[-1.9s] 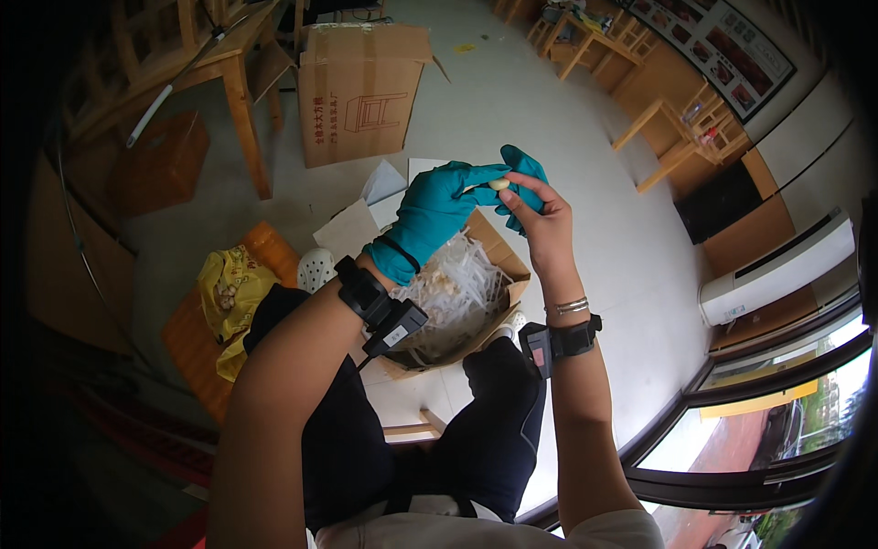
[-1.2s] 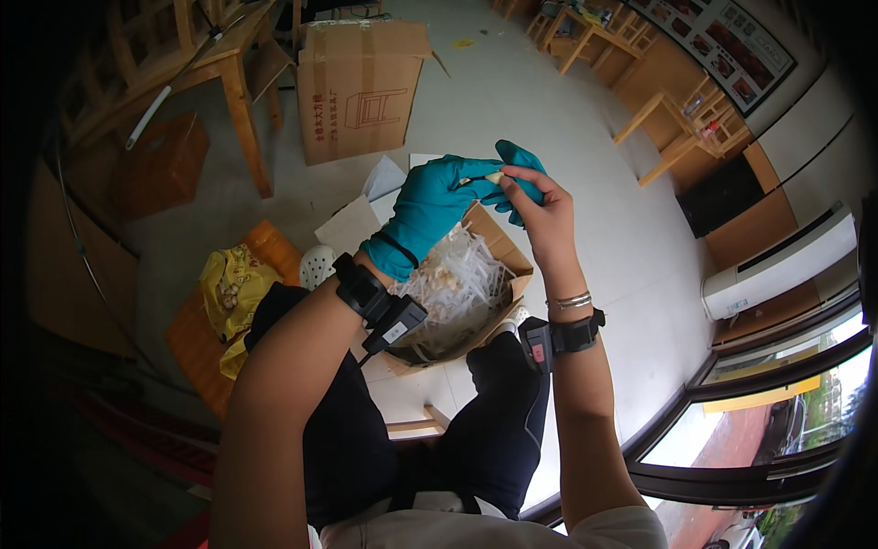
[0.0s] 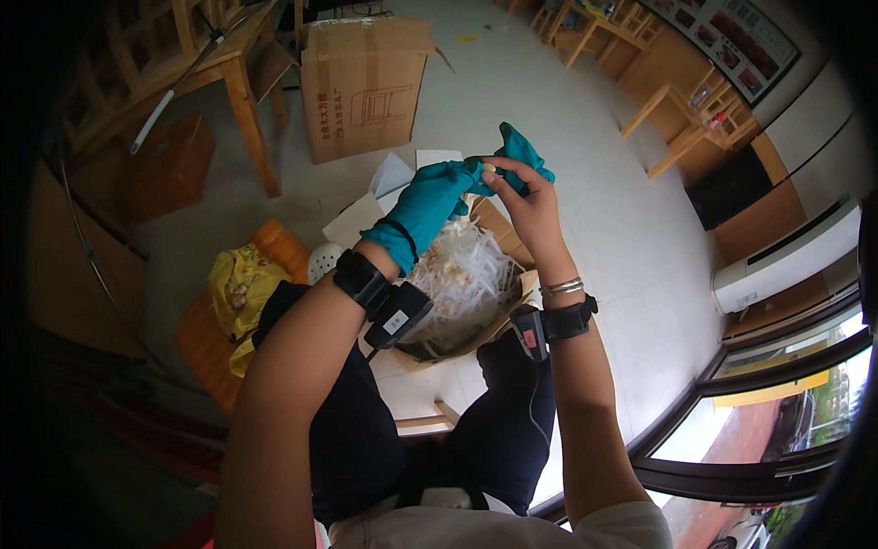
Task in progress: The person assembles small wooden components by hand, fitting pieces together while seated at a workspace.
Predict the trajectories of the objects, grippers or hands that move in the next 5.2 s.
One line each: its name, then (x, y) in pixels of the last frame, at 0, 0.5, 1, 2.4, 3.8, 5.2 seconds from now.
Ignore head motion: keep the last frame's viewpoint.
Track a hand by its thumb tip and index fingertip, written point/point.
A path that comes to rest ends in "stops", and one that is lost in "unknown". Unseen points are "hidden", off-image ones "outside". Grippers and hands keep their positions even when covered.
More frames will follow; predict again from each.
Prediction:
loose teal rubber glove: (521, 155) (503, 171) (500, 180) (481, 329) (477, 242) (515, 206)
pale garlic clove: hidden hidden hidden hidden (472, 206) (499, 208)
left hand: (471, 169)/(483, 175) (466, 173)/(482, 187) (471, 179)/(481, 190) (281, 377)/(285, 376) (491, 224)/(498, 160) (496, 215)/(499, 202)
right hand: (488, 176)/(488, 162) (490, 181)/(483, 168) (485, 188)/(481, 181) (485, 304)/(476, 309) (485, 209)/(468, 196) (507, 207)/(501, 207)

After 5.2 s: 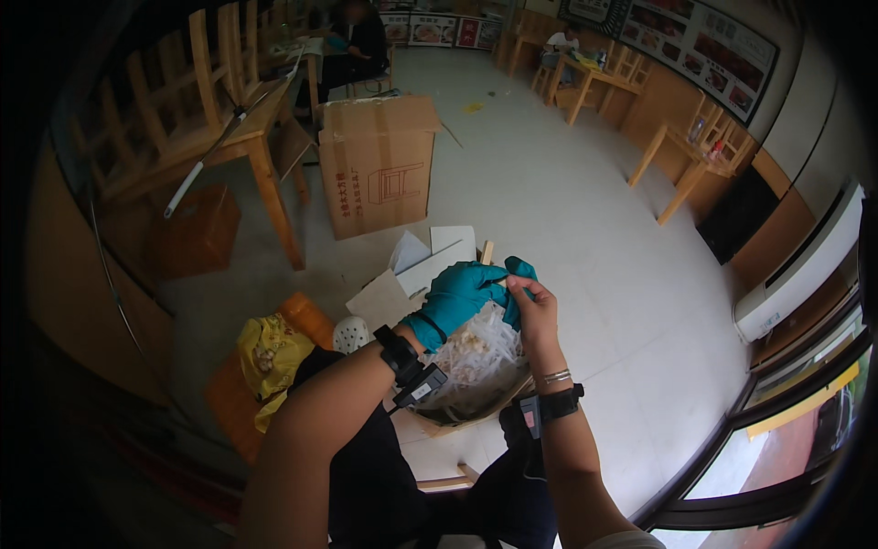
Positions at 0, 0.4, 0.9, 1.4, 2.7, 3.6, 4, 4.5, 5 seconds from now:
loose teal rubber glove: (519, 279) (519, 276) (520, 272) (522, 270) (523, 269) (523, 274) (514, 285) (518, 287) (504, 288)
pale garlic clove: (503, 281) (499, 280) (498, 282) (499, 281) (501, 276) (492, 265) (497, 274) (477, 258) (475, 256)
left hand: (501, 289)/(503, 276) (499, 286)/(498, 272) (500, 289)/(496, 275) (499, 289)/(497, 273) (500, 282)/(502, 268) (493, 267)/(495, 260) (499, 276)/(503, 267) (475, 261)/(478, 253) (475, 260)/(479, 251)
right hand: (511, 280)/(506, 280) (509, 282)/(504, 277) (506, 284)/(503, 277) (506, 284)/(505, 276) (507, 279)/(517, 271) (513, 279)/(521, 272) (506, 278)/(505, 270) (492, 294)/(494, 292) (482, 284)/(476, 289)

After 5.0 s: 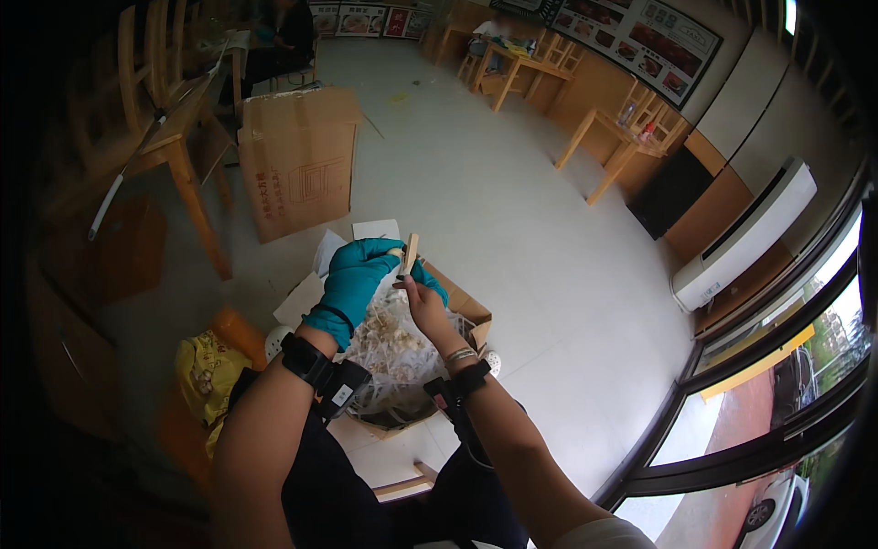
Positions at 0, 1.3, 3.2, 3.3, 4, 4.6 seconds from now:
loose teal rubber glove: (429, 283) (428, 254) (437, 254) (439, 252) (447, 249) (448, 253)
pale garlic clove: (395, 253) (418, 268) (401, 246) (402, 247) (409, 252) (410, 253)
left hand: (394, 257)/(399, 247) (419, 272)/(422, 267) (395, 247)/(403, 238) (395, 248)/(403, 238) (406, 255)/(413, 242) (406, 257)/(409, 245)
right hand: (406, 281)/(401, 285) (423, 263)/(421, 271) (417, 263)/(416, 258) stops

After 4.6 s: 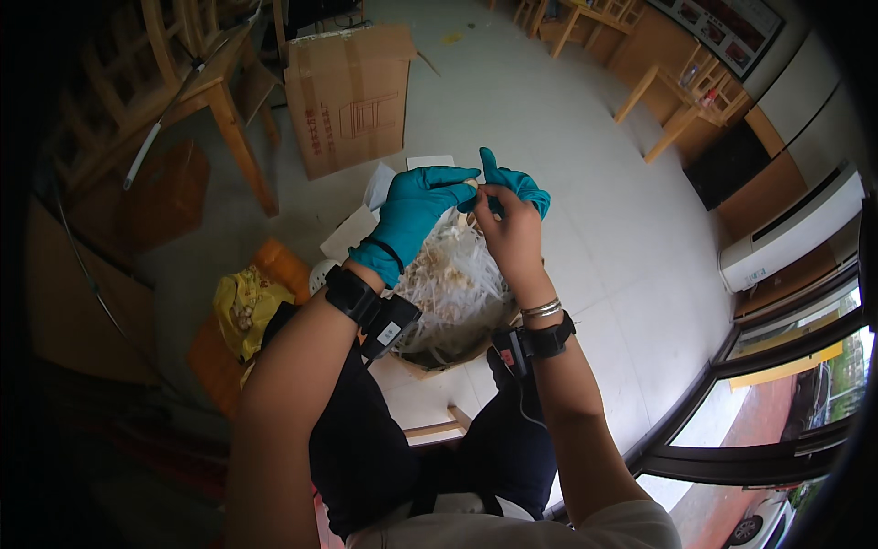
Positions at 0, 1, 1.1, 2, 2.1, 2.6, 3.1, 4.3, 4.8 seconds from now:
left hand: (467, 187)/(471, 175) (470, 187)/(473, 168) (470, 187)/(471, 170) (477, 198)/(481, 174) (478, 197)/(482, 174) (480, 200)/(483, 175) (481, 200)/(484, 178) (477, 187)/(482, 171) (470, 182)/(480, 174)
right hand: (479, 197)/(482, 192) (497, 197)/(497, 198) (485, 207)/(489, 211) (490, 190)/(483, 182) (490, 190)/(483, 183) (489, 193)/(484, 182) (490, 194)/(484, 186) (486, 192)/(484, 182) (498, 180)/(496, 181)

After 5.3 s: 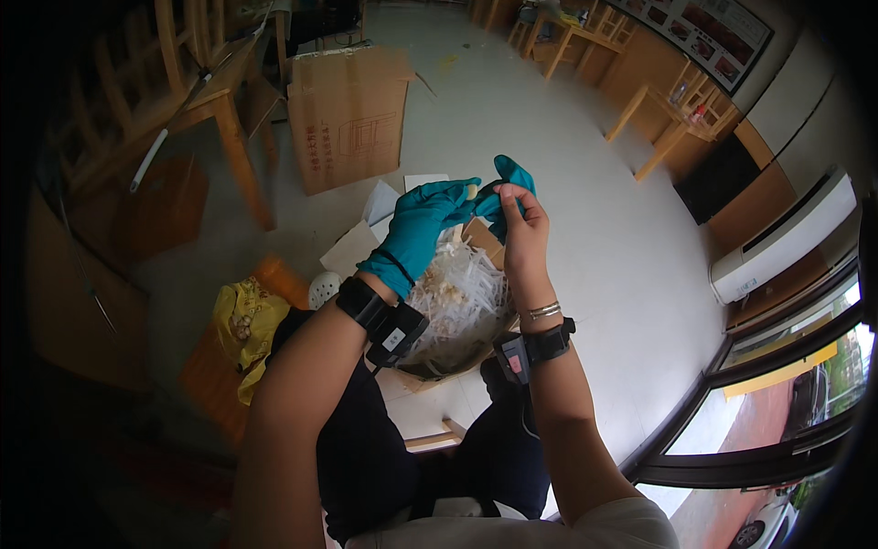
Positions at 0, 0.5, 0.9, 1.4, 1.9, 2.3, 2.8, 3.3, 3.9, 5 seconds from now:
loose teal rubber glove: (510, 185) (529, 179) (529, 184) (527, 179) (322, 335) (260, 391) (355, 240) (434, 262) (437, 274) (503, 230)
pale garlic clove: (472, 191) (478, 183) (475, 182) (478, 181) (222, 362) hidden hidden hidden hidden hidden
garlic clove with brownish skin: hidden hidden hidden hidden hidden hidden hidden hidden (228, 279) (486, 226)
left hand: (457, 189)/(468, 185) (464, 187)/(475, 173) (462, 185)/(474, 179) (462, 180)/(479, 178) (218, 371)/(218, 360) (332, 423)/(334, 419) (239, 324)/(239, 318) (260, 328)/(254, 329) (227, 285)/(229, 272) (487, 228)/(486, 217)
right hand: (506, 188)/(496, 184) (487, 191)/(489, 177) (492, 195)/(496, 182) (488, 192)/(491, 178) (364, 385)/(362, 392) (206, 484)/(195, 466) (365, 219)/(366, 223) (443, 241)/(440, 242) (447, 269)/(439, 265) (497, 221)/(488, 222)

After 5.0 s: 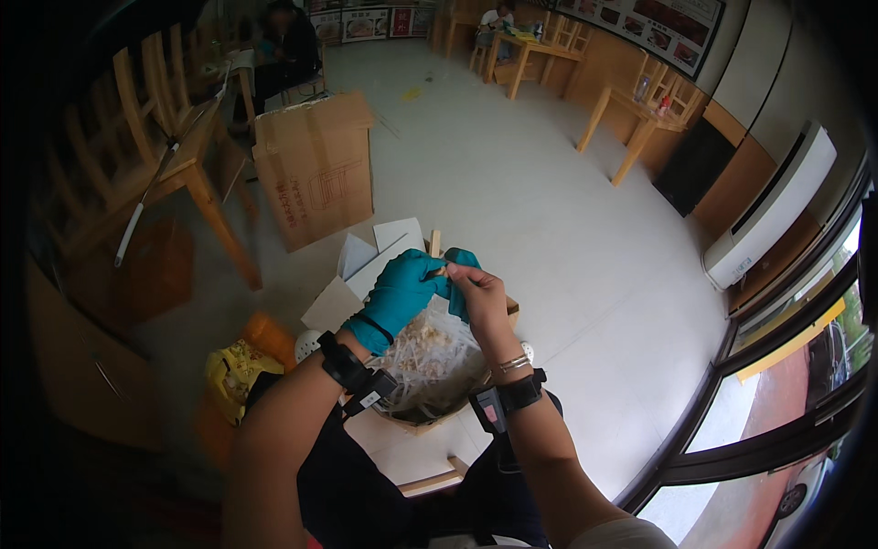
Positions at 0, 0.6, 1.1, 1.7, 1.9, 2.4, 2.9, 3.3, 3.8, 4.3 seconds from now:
loose teal rubber glove: (460, 272) (454, 252) (483, 246) (413, 211) (423, 217) (421, 234) (447, 227) (463, 227) (461, 220) (462, 215)
garlic clove with brownish skin: (442, 270) (439, 248) (463, 250) (380, 229) (368, 222) (397, 243) (422, 238) (436, 231) stops
left hand: (442, 272)/(441, 261) (441, 253)/(434, 251) (469, 254)/(461, 258) (366, 237)/(377, 228) (360, 228)/(371, 216) (392, 244)/(398, 231) (420, 238)/(420, 228) (435, 236)/(439, 221) stops
right hand: (452, 264)/(444, 265) (450, 244)/(442, 251) (473, 246)/(471, 245) (393, 223)/(400, 228) (410, 221)/(409, 224) (405, 243)/(405, 238) (429, 238)/(431, 235) (445, 234)/(446, 231) stops

